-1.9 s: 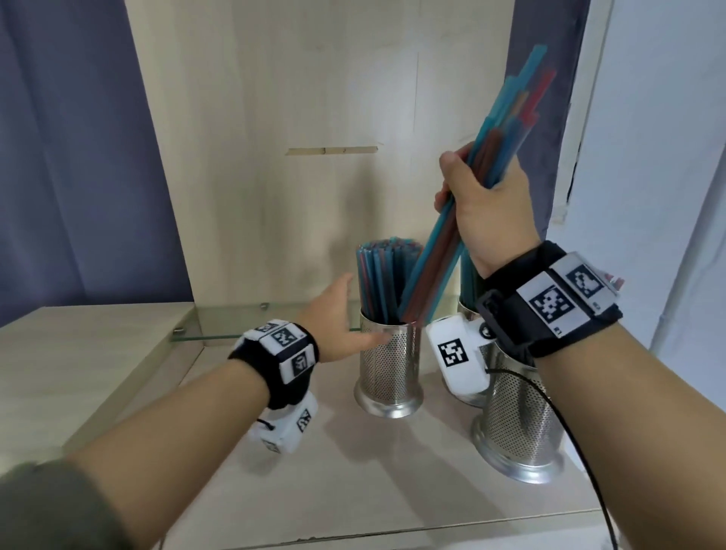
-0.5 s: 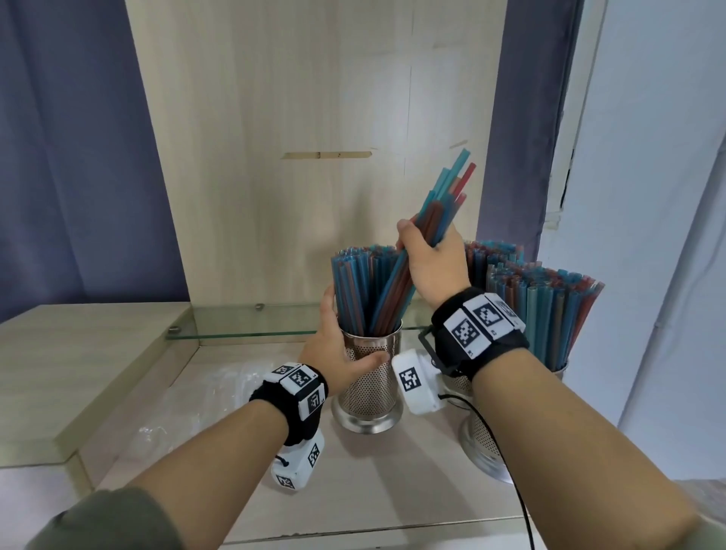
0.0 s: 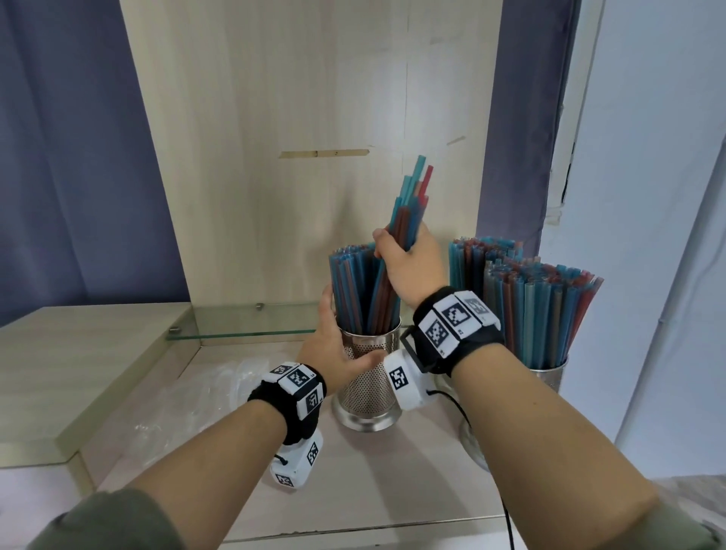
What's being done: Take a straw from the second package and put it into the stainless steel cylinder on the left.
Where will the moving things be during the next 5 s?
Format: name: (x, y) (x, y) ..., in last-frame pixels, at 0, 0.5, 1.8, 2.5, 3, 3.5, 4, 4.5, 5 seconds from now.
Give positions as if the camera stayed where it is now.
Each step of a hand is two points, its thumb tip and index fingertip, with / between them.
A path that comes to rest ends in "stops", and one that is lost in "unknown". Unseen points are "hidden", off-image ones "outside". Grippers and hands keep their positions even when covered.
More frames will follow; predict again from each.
bundle of blue and red straws: (400, 244) (403, 253) (375, 273) (373, 290) hidden hidden hidden hidden hidden
perforated steel cylinder of straws: (368, 376) (367, 376) (361, 377) (361, 377) (361, 378) (340, 385) (306, 376) (298, 362) (299, 364)
left hand: (387, 350)/(330, 278) (389, 352)/(330, 278) (384, 352)/(329, 278) (385, 353)/(332, 281) (383, 353)/(331, 281) (359, 360)/(309, 292) (324, 364)/(289, 314) (320, 351)/(282, 308) (320, 352)/(280, 307)
right hand: (380, 229)/(382, 237) (380, 237)/(382, 252) (360, 259)/(367, 199) (365, 293)/(369, 243) (370, 301)/(399, 240) (343, 340)/(361, 311) (363, 347)/(369, 328) (358, 387)/(370, 369) (353, 386)/(369, 335)

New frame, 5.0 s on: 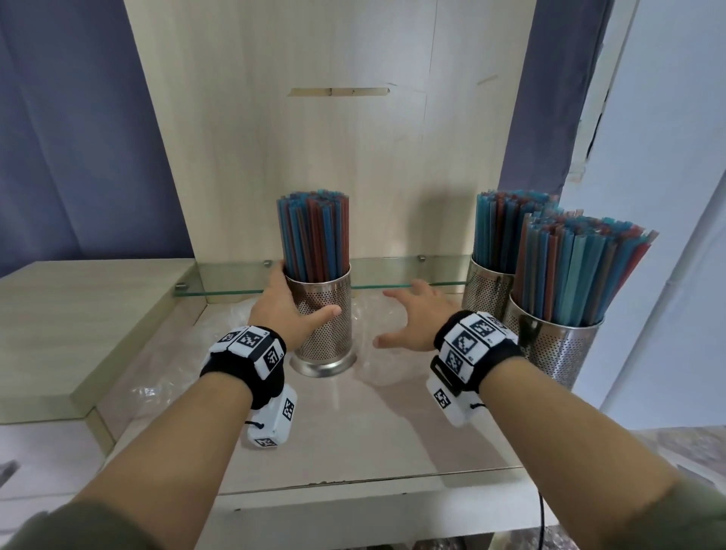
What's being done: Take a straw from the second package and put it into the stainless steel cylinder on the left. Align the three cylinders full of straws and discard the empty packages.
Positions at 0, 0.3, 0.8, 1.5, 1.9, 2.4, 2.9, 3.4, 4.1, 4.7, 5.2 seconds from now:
perforated steel cylinder of straws: (322, 321) (320, 323) (309, 340) (309, 340) (331, 339) (330, 329) (335, 322) (355, 320) (353, 308) stops
perforated steel cylinder of straws: (549, 354) (549, 354) (549, 354) (549, 354) (549, 354) (473, 381) (417, 322) (420, 316) (428, 308) stops
empty clear plastic package: (380, 331) (384, 368) (317, 388) (237, 320) (206, 331) (206, 331) (206, 331) (206, 331) (241, 344) (201, 384) (273, 422)
empty clear plastic package: (184, 361) (184, 361) (184, 361) (184, 361) (184, 361) (184, 361) (184, 361) (184, 361) (225, 389) (189, 425) (270, 480)
left hand: (339, 309)/(295, 263) (336, 310)/(293, 262) (341, 435)/(338, 322) (259, 381)/(194, 288) (338, 316)/(281, 254) (334, 312)/(293, 267) (338, 309)/(299, 268) (359, 308)/(319, 268) (248, 292)/(220, 270) (220, 360)/(231, 338) (277, 463)/(267, 371)
right hand: (375, 344)/(387, 293) (393, 415)/(398, 371) (359, 364)/(341, 351) (348, 383)/(337, 341) (531, 311)/(575, 267) (446, 345)/(493, 299) (397, 290)/(445, 259) (402, 286)/(463, 259) (264, 389)/(258, 308) (252, 413)/(252, 392) (327, 452)/(312, 435)

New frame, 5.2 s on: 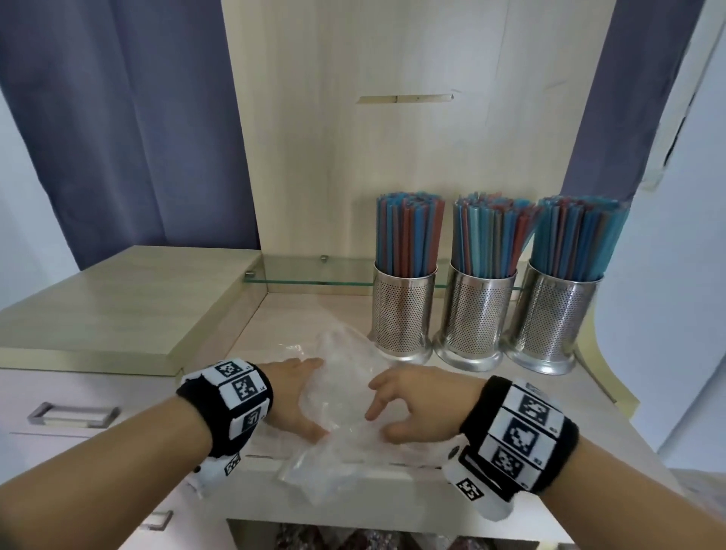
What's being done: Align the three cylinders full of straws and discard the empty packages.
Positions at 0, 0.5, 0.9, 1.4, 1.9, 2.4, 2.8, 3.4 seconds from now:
empty clear plastic package: (340, 391) (363, 412) (400, 322) (445, 351) (489, 341) (666, 376) outside outside
empty clear plastic package: (335, 442) (378, 453) (406, 356) (406, 335) (431, 335) (534, 374) (685, 494) outside
left hand: (330, 438)/(322, 356) (345, 394)/(358, 363) (364, 333)/(363, 265) (414, 370)/(411, 308) (462, 374)/(430, 278) (560, 429)/(538, 317) outside/(636, 404) (661, 528)/(658, 469)
right hand: (378, 432)/(363, 416) (361, 427)/(356, 303) (406, 331)/(413, 281) (430, 353)/(439, 335) (424, 386)/(443, 284) (626, 375)/(562, 315) (700, 524)/(659, 428) outside

